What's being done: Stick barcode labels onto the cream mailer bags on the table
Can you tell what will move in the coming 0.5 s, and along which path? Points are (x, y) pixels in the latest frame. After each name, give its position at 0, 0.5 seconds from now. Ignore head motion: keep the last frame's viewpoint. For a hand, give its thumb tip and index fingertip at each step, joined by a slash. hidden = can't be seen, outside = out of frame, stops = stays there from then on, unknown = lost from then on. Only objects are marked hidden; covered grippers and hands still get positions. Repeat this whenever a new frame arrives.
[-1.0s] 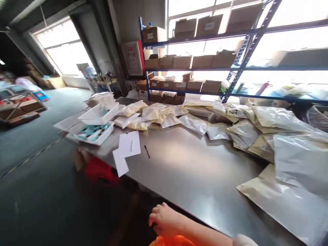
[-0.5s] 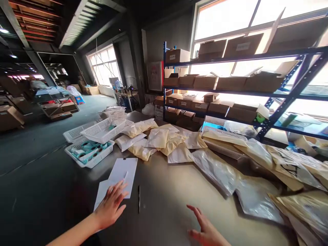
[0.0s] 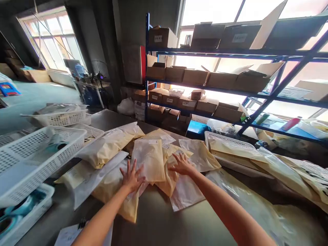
cream mailer bag: (171, 172) (174, 183)
left hand: (142, 179)/(143, 168) (158, 197)/(155, 178)

